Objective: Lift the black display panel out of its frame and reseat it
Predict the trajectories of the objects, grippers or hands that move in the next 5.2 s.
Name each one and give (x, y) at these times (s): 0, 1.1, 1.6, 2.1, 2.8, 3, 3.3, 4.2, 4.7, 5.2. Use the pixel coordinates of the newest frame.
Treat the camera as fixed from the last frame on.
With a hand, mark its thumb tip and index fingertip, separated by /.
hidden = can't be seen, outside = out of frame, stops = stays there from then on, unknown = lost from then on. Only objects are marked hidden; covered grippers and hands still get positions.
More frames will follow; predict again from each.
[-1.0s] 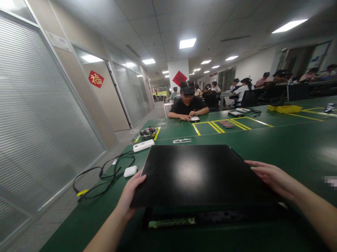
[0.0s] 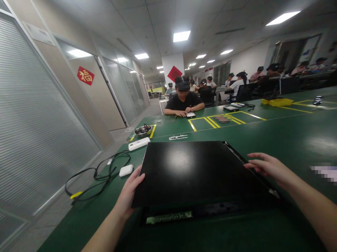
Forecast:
black display panel: (193, 169) (199, 173) (200, 173) (201, 172) (201, 174) (201, 174) (201, 174) (197, 173) (196, 175) (198, 172)
left hand: (146, 174)/(145, 163) (158, 174)/(154, 172) (155, 178)/(154, 175) (157, 181)/(157, 179) (153, 183)/(153, 175) (152, 184)/(149, 175) (151, 183)/(152, 174) (150, 175)/(147, 170) (153, 175)/(157, 171) (152, 180)/(155, 170)
right hand: (248, 162)/(247, 157) (248, 164)/(248, 165) (248, 164)/(248, 166) (248, 164)/(248, 167) (252, 161)/(251, 164) (250, 162)/(248, 161) (246, 169)/(243, 160) (246, 168)/(243, 161) (246, 168)/(241, 159) (248, 166)/(243, 162)

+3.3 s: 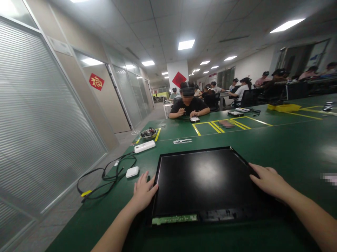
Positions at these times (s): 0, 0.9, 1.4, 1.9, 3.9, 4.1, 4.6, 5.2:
black display panel: (205, 178) (201, 177) (200, 178) (202, 175) hidden hidden (266, 143) (207, 167)
left hand: (156, 185)/(157, 176) (155, 176)/(152, 171) (158, 177)/(162, 172) (158, 181)/(160, 172) (167, 194)/(167, 180) (168, 194)/(167, 180) (167, 194)/(167, 181) (151, 176)/(155, 168)

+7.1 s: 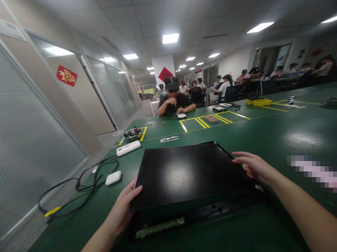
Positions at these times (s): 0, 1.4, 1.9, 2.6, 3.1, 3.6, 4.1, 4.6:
black display panel: (185, 172) (192, 177) (192, 177) (193, 176) (195, 173) (195, 174) (194, 175) (193, 176)
left hand: (145, 186)/(145, 174) (146, 192)/(143, 179) (148, 197)/(146, 185) (148, 200)/(147, 187) (148, 200)/(147, 187) (145, 198)/(145, 181) (141, 189)/(138, 181) (141, 192)/(139, 183)

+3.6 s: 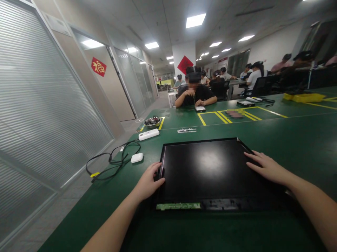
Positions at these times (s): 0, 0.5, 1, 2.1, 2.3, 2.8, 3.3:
left hand: (163, 179)/(163, 164) (159, 171)/(157, 164) (159, 173)/(157, 166) (157, 172)/(160, 165) (158, 167)/(163, 160) (162, 166)/(160, 159) (162, 164)/(162, 159)
right hand: (245, 163)/(244, 154) (246, 163)/(243, 154) (246, 164)/(241, 153) (249, 156)/(250, 162) (255, 151)/(248, 153) (245, 162)/(240, 155) (245, 163)/(240, 155)

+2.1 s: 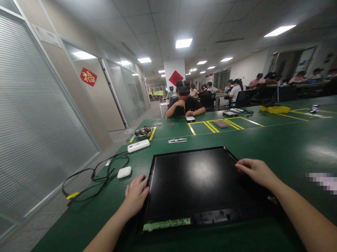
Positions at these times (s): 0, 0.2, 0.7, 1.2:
left hand: (146, 187)/(150, 179) (147, 182)/(153, 173) (151, 180)/(150, 172) (151, 178)/(152, 172)
right hand: (235, 164)/(237, 170) (239, 159)/(234, 162) (233, 171)/(228, 163) (233, 171)/(228, 163)

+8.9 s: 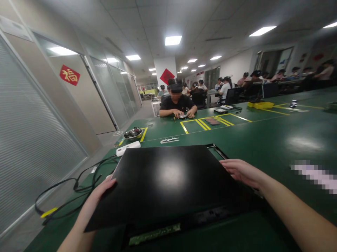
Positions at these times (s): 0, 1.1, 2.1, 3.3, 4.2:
black display panel: (166, 179) (182, 179) (183, 182) (185, 180) (192, 180)
left hand: (120, 179)/(120, 167) (138, 180)/(138, 172) (148, 185)/(144, 177) (146, 186)/(144, 182) (146, 232)/(157, 196)
right hand: (221, 165)/(219, 163) (231, 155)/(233, 161) (228, 163)/(232, 169) (229, 169)/(224, 166) (228, 169)/(226, 165)

